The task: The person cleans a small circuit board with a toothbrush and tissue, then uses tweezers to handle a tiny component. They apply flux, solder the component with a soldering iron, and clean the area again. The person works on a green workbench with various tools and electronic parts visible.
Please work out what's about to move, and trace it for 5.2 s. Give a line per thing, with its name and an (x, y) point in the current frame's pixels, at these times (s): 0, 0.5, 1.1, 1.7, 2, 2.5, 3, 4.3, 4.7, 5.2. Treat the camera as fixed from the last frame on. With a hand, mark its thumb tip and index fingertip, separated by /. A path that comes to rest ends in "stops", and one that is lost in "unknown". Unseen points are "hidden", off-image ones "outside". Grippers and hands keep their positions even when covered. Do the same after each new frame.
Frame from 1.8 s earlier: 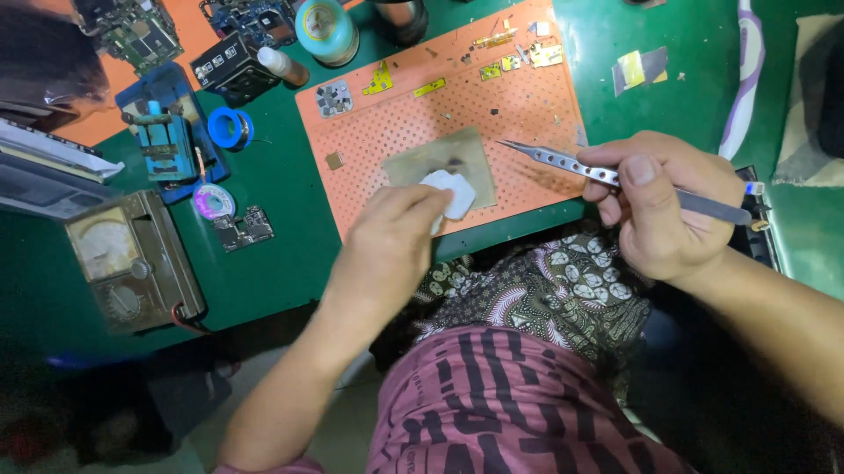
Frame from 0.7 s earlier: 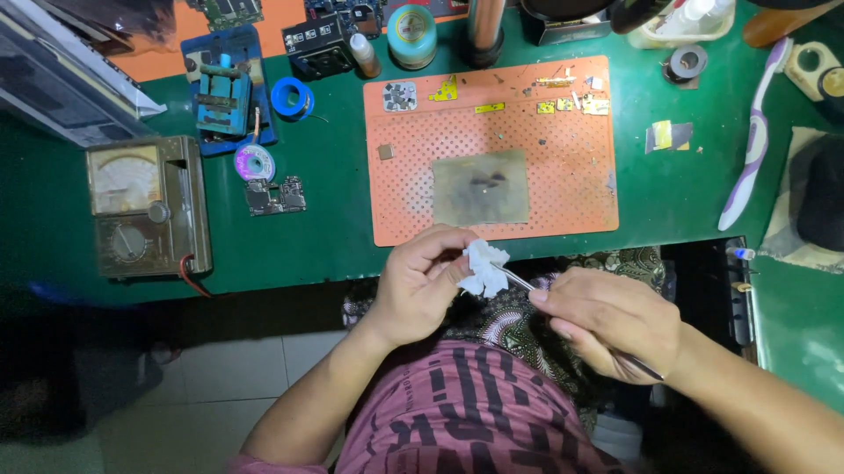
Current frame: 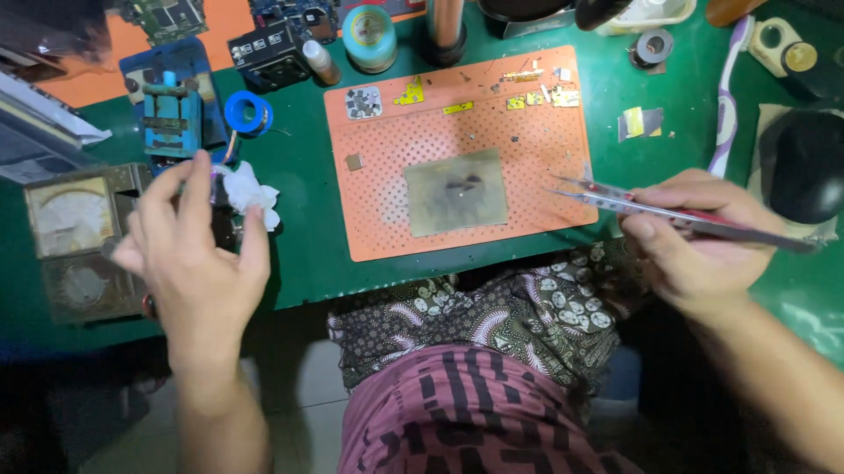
metal tweezers: (673, 215) outside (673, 236) (548, 222) (545, 223) (542, 222) (542, 222) (543, 224) (542, 223) (557, 222)
small amber flux bottle with white cap: (322, 63) (322, 63) (322, 63) (421, 151) (419, 156) (414, 189) stops
left hand: (256, 212)/(210, 157) (447, 230)/(398, 219) (335, 76)/(305, 36) (423, 171)/(432, 123) (431, 169)/(423, 139) (432, 189)/(411, 178) (438, 200)/(424, 184) (429, 201)/(421, 189) (428, 201)/(418, 191) (435, 198)/(420, 182)
right hand: (639, 216)/(649, 194) outside/(809, 137) (684, 238)/(629, 209) (534, 237)/(539, 205) (524, 233)/(527, 210) (523, 236)/(524, 209) (522, 233)/(526, 207) (519, 233)/(521, 207) (519, 232)/(519, 209) (543, 228)/(538, 208)

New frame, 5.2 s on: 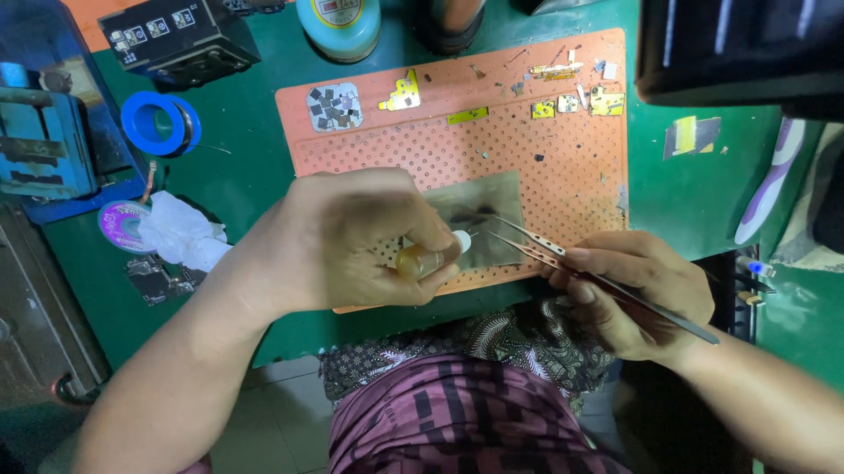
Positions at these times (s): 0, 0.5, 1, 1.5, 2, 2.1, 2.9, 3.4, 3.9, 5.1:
metal tweezers: (600, 280) (665, 212) (729, 144) (792, 77) (842, 53) outside (718, 327) (716, 320) (719, 325) (315, 324)
small amber flux bottle with white cap: (430, 255) (511, 310) (701, 179) (758, 60) (785, 31) (793, 37) (783, 53) stops
left hand: (452, 263)/(436, 253) (508, 359)/(475, 331) (513, 321)/(470, 288) (487, 263)/(474, 250) (476, 256)/(472, 242) (475, 256)/(471, 242) (462, 222)/(454, 220) (464, 225)/(448, 225) (472, 237)/(457, 237) (456, 313)/(456, 289)
right hand: (581, 286)/(575, 257) (605, 353)/(588, 296) (692, 223)/(735, 188) (763, 74)/(799, 53) (782, 53)/(838, 26) (818, 62)/outside (691, 318)/(699, 301) (694, 315)/(694, 292) (695, 319)/(700, 300) unknown

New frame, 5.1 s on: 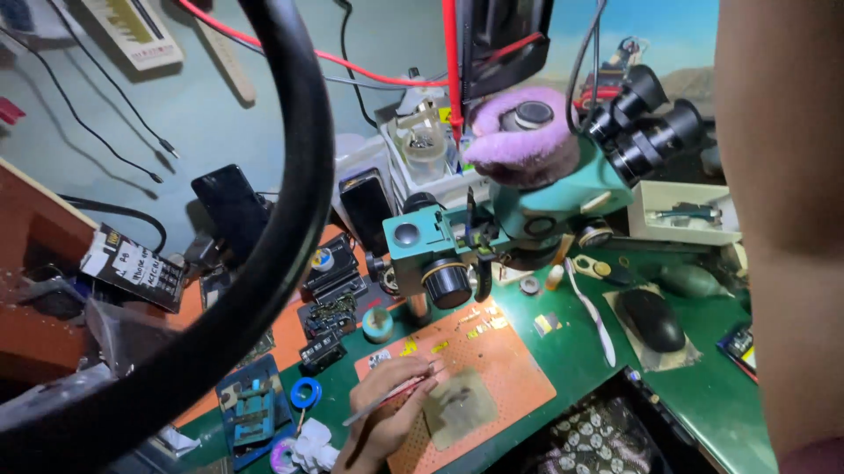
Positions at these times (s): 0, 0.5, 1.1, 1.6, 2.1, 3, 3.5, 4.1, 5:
metal tweezers: (390, 394) (396, 394) (406, 411) (413, 425) (420, 430) stops
soldering iron with green grip: hidden hidden (663, 374) (535, 403) (530, 403) (526, 405) (524, 403) (524, 404) (533, 398)
left hand: (433, 379)/(430, 370) (440, 380)/(434, 369) (442, 392)/(439, 386) (440, 408)/(436, 403) (447, 417)/(440, 406) (448, 419)/(441, 405) (448, 417)/(440, 403) (449, 419)/(440, 406) (448, 419)/(433, 409)

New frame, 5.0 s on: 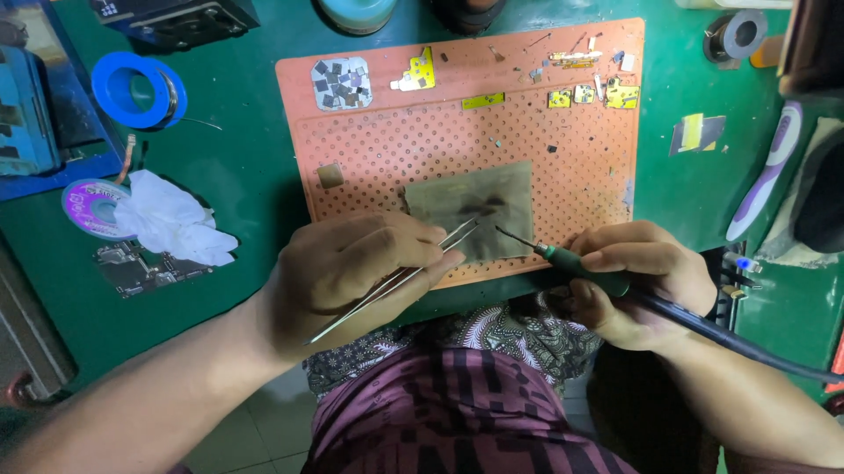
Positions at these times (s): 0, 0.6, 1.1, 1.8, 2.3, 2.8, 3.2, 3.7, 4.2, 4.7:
soldering iron with green grip: (609, 283) (601, 286) (601, 283) (591, 282) stops
left hand: (454, 276)/(435, 263) (434, 281)/(436, 266) stops
right hand: (580, 287)/(598, 263) (569, 293)/(584, 268) (567, 291)/(574, 268) (560, 290)/(559, 264) (562, 291)/(562, 262) stops

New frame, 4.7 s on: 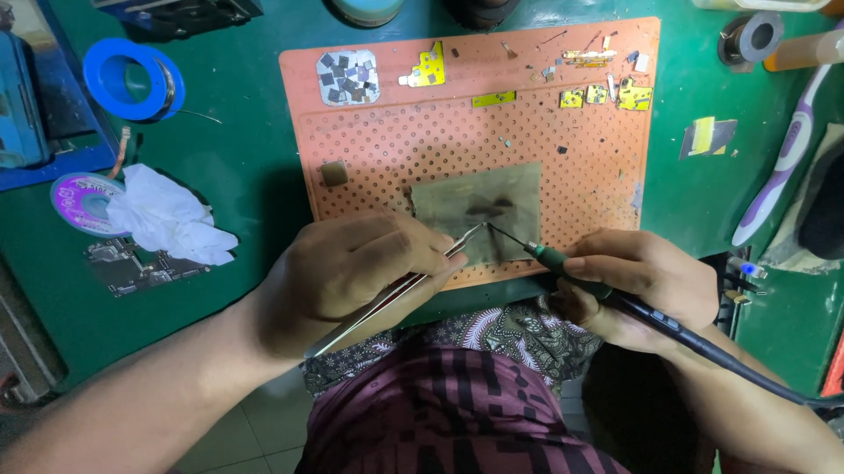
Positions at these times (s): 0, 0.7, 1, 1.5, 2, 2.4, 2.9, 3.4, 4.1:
left hand: (438, 284)/(449, 267) (445, 284)/(447, 269) (452, 288)/(441, 273) (457, 286)/(437, 273) (457, 283)/(450, 271) (460, 280)/(443, 271) (466, 280)/(447, 271) (458, 276)/(446, 271) (460, 268)/(445, 262)
right hand: (571, 295)/(570, 265) (571, 294)/(571, 264) (576, 292)/(582, 265) (580, 294)/(587, 267) (579, 293)/(588, 268) (580, 291)/(589, 270) (580, 291)/(589, 269) (579, 294)/(588, 272) (568, 299)/(568, 272)

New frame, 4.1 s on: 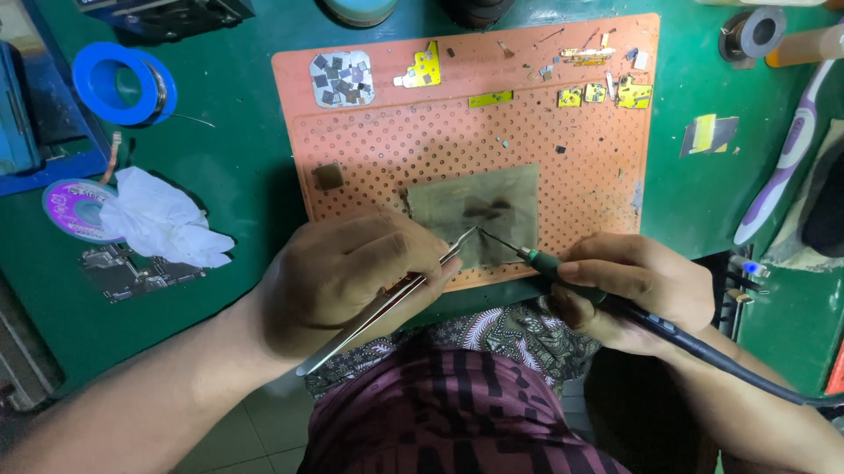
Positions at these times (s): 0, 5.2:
metal tweezers: (388, 302) (376, 323)
purple and white toothbrush: (795, 144) outside
left hand: (455, 269)/(440, 265) (446, 298)/(422, 308)
right hand: (567, 299)/(566, 271) (788, 353)/(795, 287)

